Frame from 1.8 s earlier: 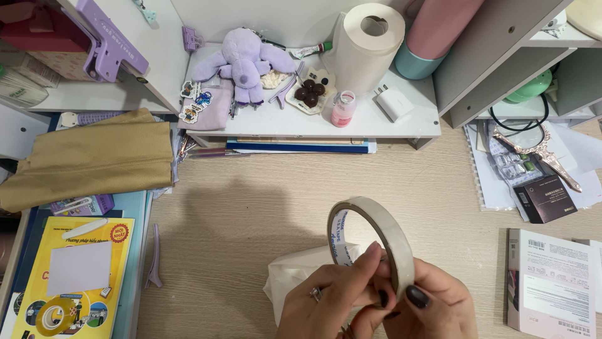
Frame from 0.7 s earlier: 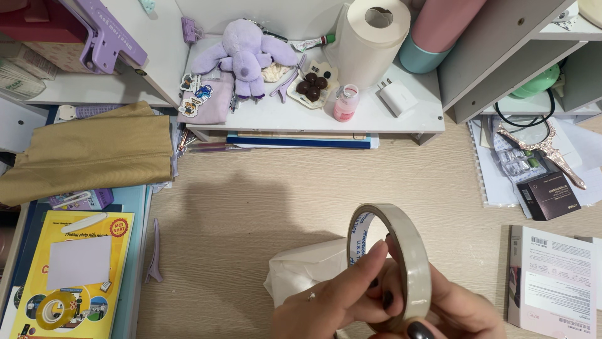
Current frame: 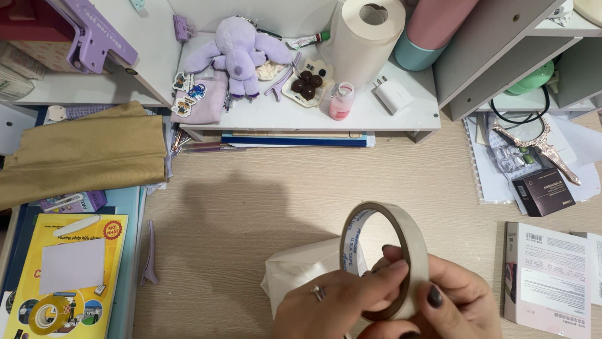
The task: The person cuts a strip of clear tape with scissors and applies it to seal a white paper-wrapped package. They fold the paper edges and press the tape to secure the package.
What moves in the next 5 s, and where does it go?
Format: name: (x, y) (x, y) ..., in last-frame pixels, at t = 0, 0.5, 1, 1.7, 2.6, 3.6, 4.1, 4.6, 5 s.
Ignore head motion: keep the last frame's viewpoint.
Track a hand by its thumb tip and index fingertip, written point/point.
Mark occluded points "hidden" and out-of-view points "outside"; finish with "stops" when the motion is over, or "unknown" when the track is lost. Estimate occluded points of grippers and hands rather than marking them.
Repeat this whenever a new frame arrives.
roll of clear tape: (384, 262) (417, 247) (413, 260) (401, 254) (410, 251) (421, 260) (437, 261) (423, 252) (424, 253)
left hand: (399, 307)/(404, 273) (387, 292)/(387, 256) (409, 311)/(415, 279) (382, 319)/(377, 265) (396, 300)/(386, 296) (396, 309)/(377, 312) (385, 278)/(372, 288) (390, 290)/(379, 289) (390, 286)/(373, 288)
right hand: (429, 288)/(399, 259) (447, 289)/(438, 229) (450, 306)/(438, 238) (422, 301)/(404, 280) (406, 305)/(400, 277) (394, 312)/(396, 281) (388, 300)/(394, 267) (406, 300)/(403, 268) (427, 296)/(414, 269)

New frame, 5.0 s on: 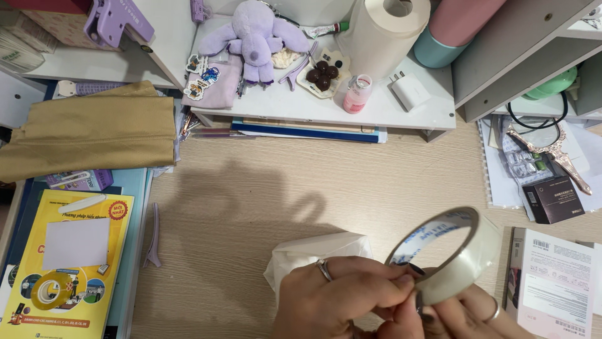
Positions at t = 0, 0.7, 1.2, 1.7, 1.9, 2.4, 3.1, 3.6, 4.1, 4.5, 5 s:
roll of clear tape: (443, 256) (450, 262) (448, 264) (450, 263) (441, 259) (465, 271) (503, 288) (479, 298) (482, 291) (479, 291) (400, 166)
small metal scissors: hidden hidden hidden (366, 324) (369, 321) (400, 312) (414, 308) (425, 291) (390, 239) (366, 204) (340, 167)
left hand: (419, 289)/(402, 291) (416, 287)/(397, 296) (415, 302)/(395, 303) (416, 300)/(395, 299) (408, 290)/(392, 289) (376, 326)/(326, 319) (400, 324)/(362, 327) (410, 329)/(375, 330) (410, 292)/(401, 284) (413, 288)/(388, 282) (363, 168)/(356, 169)
right hand: (436, 298)/(425, 271) (418, 302)/(408, 272) (418, 305)/(408, 275) (422, 301)/(412, 273) (421, 306)/(416, 272) (433, 292)/(439, 262) (511, 274)/(482, 251) (494, 266)/(460, 251) (479, 269)/(444, 255) (428, 294)/(424, 266) (372, 178)/(378, 166)

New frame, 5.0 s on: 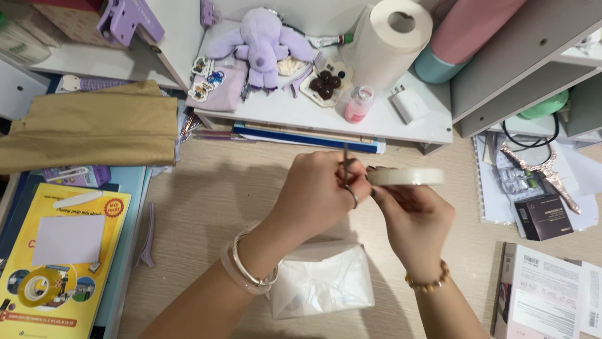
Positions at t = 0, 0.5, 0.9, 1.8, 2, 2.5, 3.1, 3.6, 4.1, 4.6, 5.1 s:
roll of clear tape: (405, 177) (397, 170) (397, 181) (423, 211) (423, 206) (421, 208) (425, 213) (419, 217) (401, 204) (406, 187) (381, 191)
small metal scissors: (347, 175) (330, 169) (342, 182) (341, 252) (346, 237) (347, 225) (364, 244) (365, 223) (314, 187) (267, 173) (299, 197)
left hand: (370, 177)/(363, 178) (357, 172)/(357, 175) (358, 185)/(351, 188) (393, 231)/(381, 194) (385, 221)/(378, 194) (381, 220)/(380, 200) (379, 224)/(370, 189) (384, 220)/(368, 194) (341, 199)/(329, 183) (301, 181)/(299, 166) (326, 194)/(326, 178)
right hand: (377, 188)/(383, 176) (369, 183)/(372, 169) (367, 192)/(370, 180) (404, 235)/(413, 211) (398, 226)/(410, 206) (392, 222)/(404, 205) (386, 213)/(399, 199) (385, 220)/(394, 205) (407, 213)/(405, 195) (442, 194)/(428, 180) (394, 192)/(393, 175)

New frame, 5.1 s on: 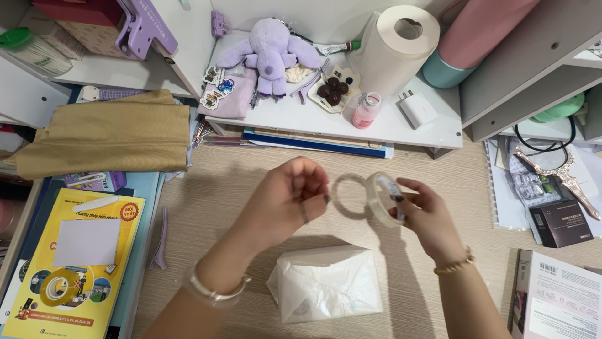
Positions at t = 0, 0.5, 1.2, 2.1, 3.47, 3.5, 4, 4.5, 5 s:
roll of clear tape: (386, 200) hidden hidden (355, 241) (373, 157) (375, 159) (381, 189) (382, 191) (358, 207)
small metal scissors: (303, 207) (359, 186) (327, 176) (330, 189) (367, 181) (369, 184) (370, 200) (369, 194) (350, 202)
left hand: (329, 204)/(329, 189) (364, 199)/(352, 169) (352, 195)/(336, 166) (365, 199)/(372, 168) (363, 219)/(339, 188) (367, 226)/(343, 192) (365, 238)/(353, 196) (354, 220)/(351, 194) (341, 224)/(340, 195)
right hand: (399, 201)/(398, 184) (361, 207)/(364, 193) (359, 200)/(361, 174) (423, 169)/(481, 104) (467, 141)/(528, 45) (471, 139)/(528, 42) (473, 151)/(514, 47) (472, 156)/(513, 39) (476, 143)/(525, 31)

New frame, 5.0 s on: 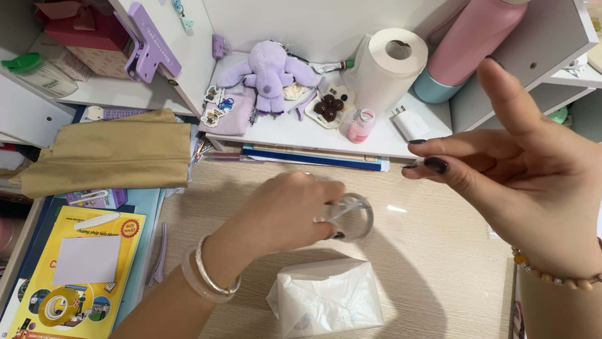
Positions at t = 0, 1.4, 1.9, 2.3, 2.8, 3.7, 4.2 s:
roll of clear tape: (347, 218) hidden (335, 191) stops
small metal scissors: (339, 213) (367, 215) (359, 216) (335, 193) (262, 141) (342, 214) (332, 224)
strip of clear tape: (404, 186) (406, 183) (404, 188) (379, 159) (402, 159) (379, 210) (371, 219)
left hand: (331, 233)/(329, 206) (340, 254)/(330, 224) (334, 238)/(338, 222) (371, 208)/(351, 196) (276, 142)/(265, 141) (336, 264)/(316, 231) (321, 242)/(314, 246)
right hand: (443, 156)/(473, 63) (420, 209)/(554, 48) (414, 219)/(557, 55) (393, 191)/(529, 65) (416, 159)/(520, 103) (388, 230)/(469, 97) (385, 237)/(473, 99)

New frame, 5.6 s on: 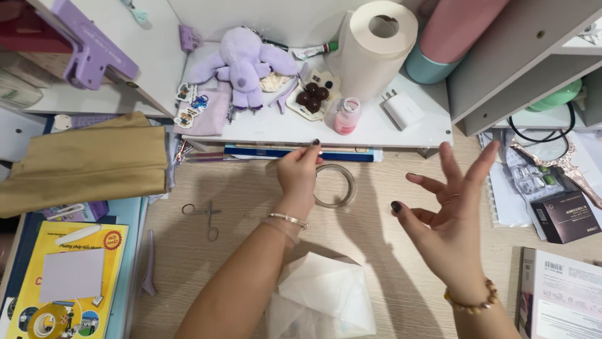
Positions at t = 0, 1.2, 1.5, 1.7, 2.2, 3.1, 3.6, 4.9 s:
strip of clear tape: (394, 212) hidden hidden hidden hidden (327, 315) (333, 315) (324, 317)
left hand: (319, 145)/(321, 150) (296, 284)/(277, 214) (288, 285)/(279, 236) (281, 288)/(281, 252) (284, 301)/(301, 283) (315, 330)/(317, 330) (322, 328)/(326, 287) (292, 322)/(292, 301)
right hand: (404, 207)/(499, 147) (344, 279)/(334, 247) (347, 277)/(337, 280) (343, 286)/(335, 278) (326, 318)/(322, 310) (356, 323)/(343, 308) (356, 323)/(349, 308) (338, 321)/(337, 307)

